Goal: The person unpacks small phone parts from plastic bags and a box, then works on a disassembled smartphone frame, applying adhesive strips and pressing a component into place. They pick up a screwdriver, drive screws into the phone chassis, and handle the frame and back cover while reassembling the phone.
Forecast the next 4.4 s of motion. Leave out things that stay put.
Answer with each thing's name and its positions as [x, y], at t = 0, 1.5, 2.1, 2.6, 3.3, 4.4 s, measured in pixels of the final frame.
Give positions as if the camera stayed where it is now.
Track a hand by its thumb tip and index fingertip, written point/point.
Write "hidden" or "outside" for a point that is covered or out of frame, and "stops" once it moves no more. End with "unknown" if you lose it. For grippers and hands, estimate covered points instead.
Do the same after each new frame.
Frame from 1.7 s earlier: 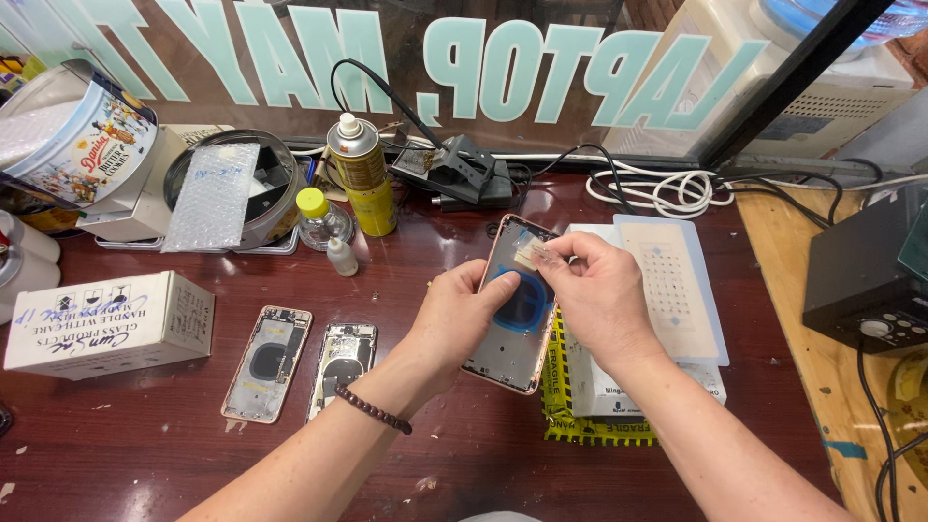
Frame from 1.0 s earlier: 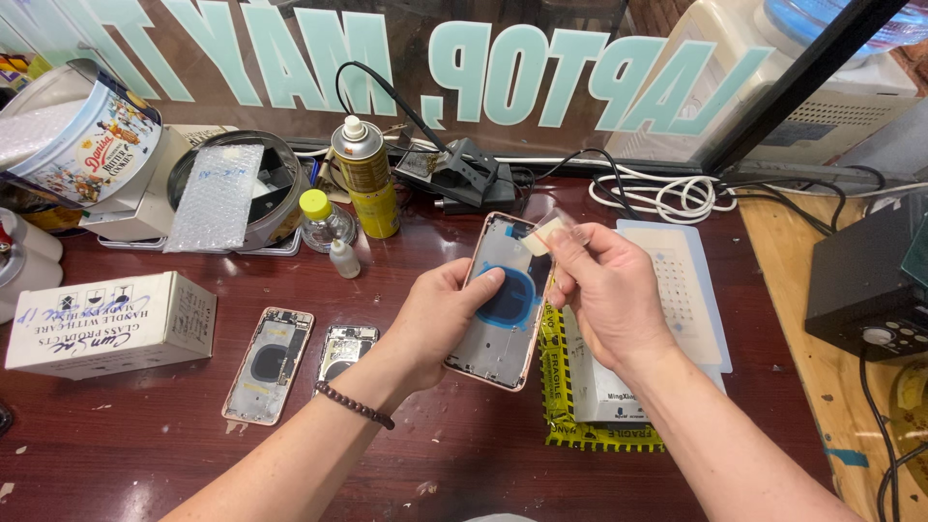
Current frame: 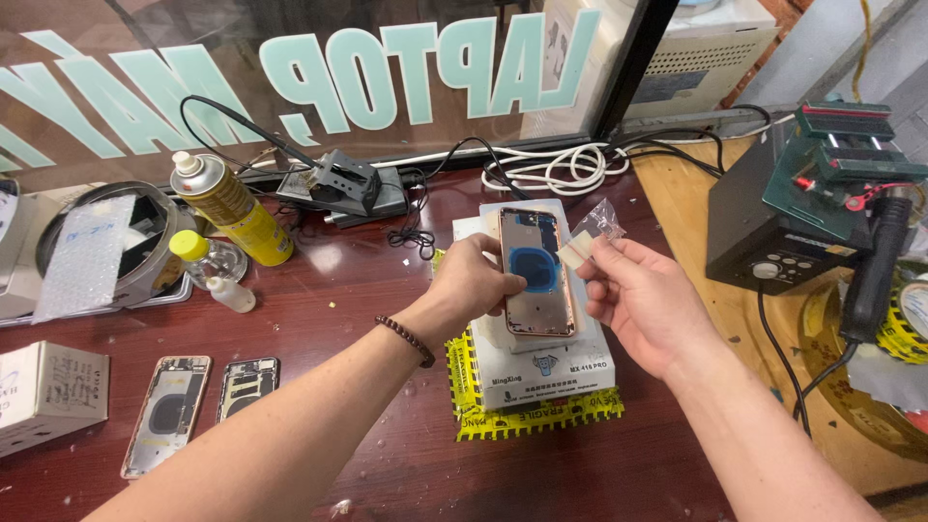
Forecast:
rose-gold phone back housing: [535, 271] [527, 272] [527, 272] [527, 272] [561, 252] [495, 219]
small clear plastic parts bag: [590, 236] [374, 239] [388, 262] [382, 268] [409, 281] [394, 272]
left hand: [523, 280]/[503, 257] [356, 260]/[361, 253] [384, 267]/[390, 265] [378, 276]/[389, 270] [402, 290]/[403, 287] [388, 279]/[389, 277]
right hand: [604, 246]/[593, 257] [374, 259]/[378, 262] [384, 278]/[389, 277] [400, 268]/[407, 258] [534, 246]/[594, 193] [554, 178]/[451, 172]

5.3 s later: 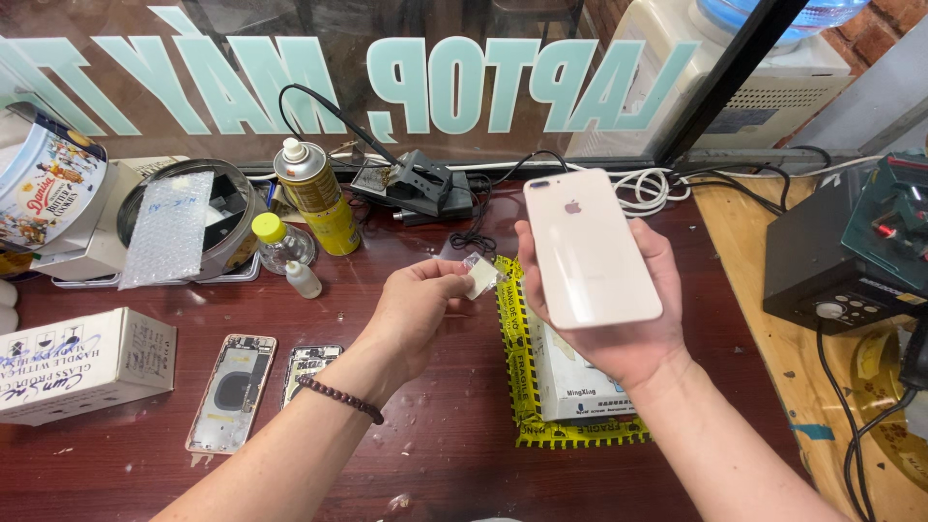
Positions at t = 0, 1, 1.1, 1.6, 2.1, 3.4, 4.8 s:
rose-gold phone back housing: [590, 248] [589, 240] [617, 255] [592, 265] [627, 283] stops
small clear plastic parts bag: [480, 274] [483, 267] [484, 265] [484, 267] [485, 261] [500, 270] [490, 269]
left hand: [470, 278]/[475, 277] [476, 272]/[479, 272] [473, 269]/[476, 271] [476, 269]/[482, 274] [477, 270]/[489, 271] [477, 258]/[473, 244] [489, 278]/[481, 261]
right hand: [635, 219]/[551, 203] [583, 236]/[597, 193] [589, 259]/[640, 206] [557, 273]/[575, 234] [501, 271]/[497, 272] [525, 259]/[504, 254] [495, 271]/[495, 247]

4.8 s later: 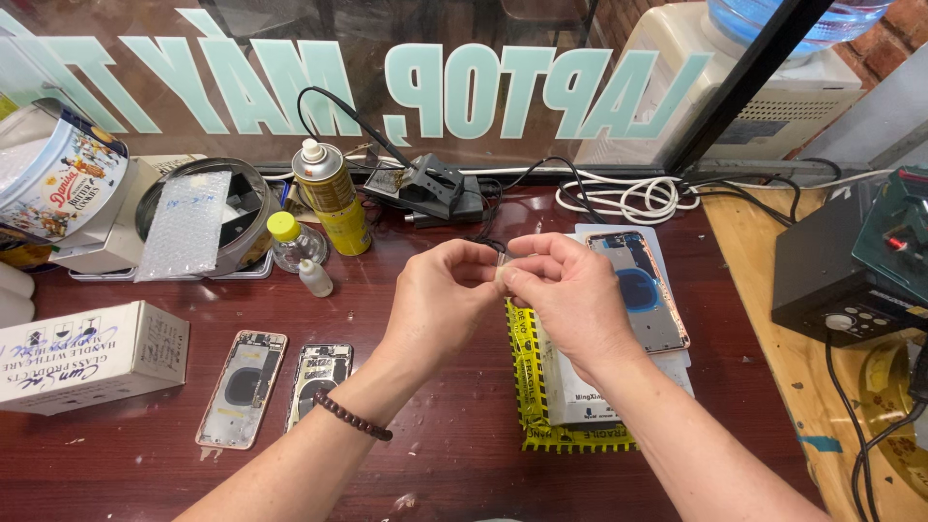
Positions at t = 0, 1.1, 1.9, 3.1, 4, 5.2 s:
small clear plastic parts bag: [502, 271] [508, 288] [472, 244] [476, 269] [466, 260] [478, 265]
left hand: [501, 280]/[493, 264] [492, 281]/[492, 276] [481, 251]/[461, 224] [477, 277]/[468, 228] [469, 266]/[456, 235] [471, 278]/[467, 245]
right hand: [507, 273]/[507, 250] [520, 277]/[521, 252] [495, 248]/[496, 225] [481, 280]/[477, 276] [473, 270]/[474, 254] [494, 272]/[490, 250]

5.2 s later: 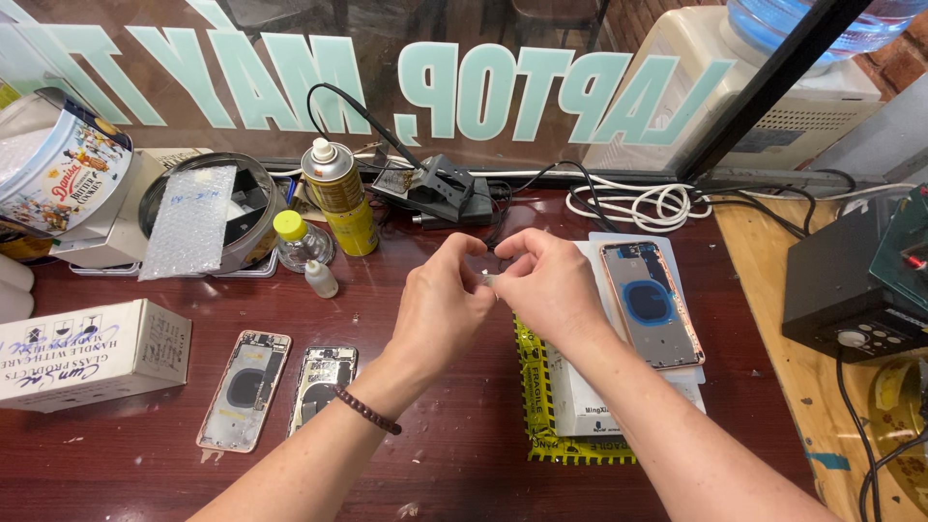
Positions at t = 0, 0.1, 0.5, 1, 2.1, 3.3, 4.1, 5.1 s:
small clear plastic parts bag: [489, 271] [485, 272] [496, 259] [476, 264] [489, 276] [491, 268] [466, 285] [450, 259]
small rose-gold SIM tray: hidden hidden hidden hidden hidden [474, 277] hidden [394, 296]
left hand: [482, 285]/[479, 251] [480, 283]/[473, 252] [473, 265]/[478, 275] [467, 253]/[477, 255] [465, 246]/[482, 260] [465, 234]/[494, 241] [398, 269]/[399, 283] [330, 289]/[371, 282]
right hand: [505, 279]/[501, 256] [503, 280]/[500, 260] [505, 265]/[503, 259] [503, 277]/[487, 255] [511, 254]/[507, 253] [521, 256]/[511, 243] [491, 295]/[492, 285] [480, 300]/[484, 289]

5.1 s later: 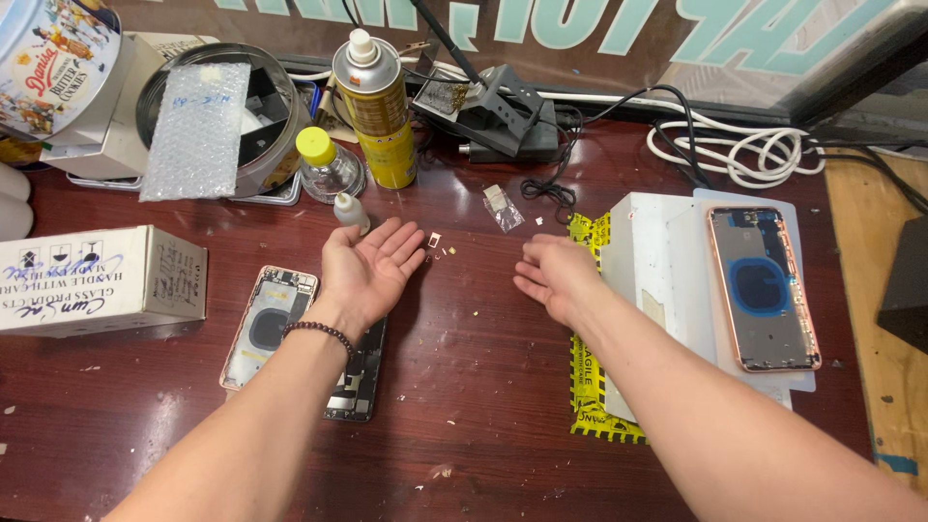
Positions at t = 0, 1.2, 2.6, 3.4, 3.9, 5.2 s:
left hand: [358, 223]/[403, 217] [582, 302]/[584, 308] [337, 315]/[340, 320] [29, 267]/[37, 271] outside outside
right hand: [526, 249]/[530, 236] [595, 313]/[574, 292] [335, 305]/[338, 302] [1, 258]/[18, 261] outside outside

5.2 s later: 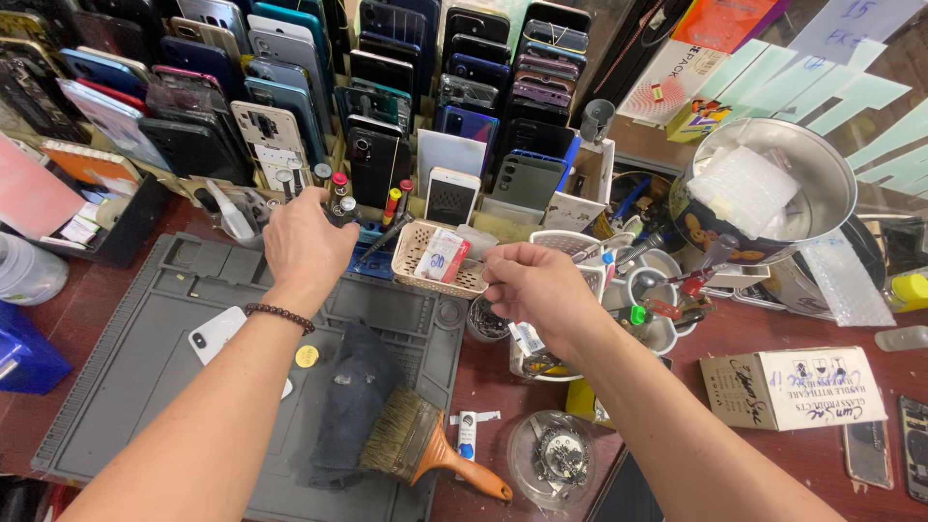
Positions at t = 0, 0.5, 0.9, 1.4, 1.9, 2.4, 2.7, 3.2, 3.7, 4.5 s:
slim brass-coloured screwdriver: [294, 188] [337, 185] [512, 310] [615, 329] [713, 307] [619, 355] [637, 345] [700, 276] [704, 262] [657, 290]
left hand: [352, 225]/[327, 199] [364, 188]/[350, 182] [497, 281]/[500, 271] [605, 295]/[593, 308] [509, 249]/[502, 246] [604, 339]/[617, 341] [620, 321]/[636, 333] [610, 329]/[614, 330] [565, 315]/[568, 317] [638, 335]/[637, 357]
right hand: [493, 265]/[487, 265] [486, 266]/[475, 259] [529, 328]/[513, 338] [629, 347]/[615, 366] [698, 326]/[684, 316] [627, 381]/[612, 353] [645, 368]/[631, 345] [667, 287]/[678, 303] [683, 270]/[689, 273] [653, 270]/[645, 295]

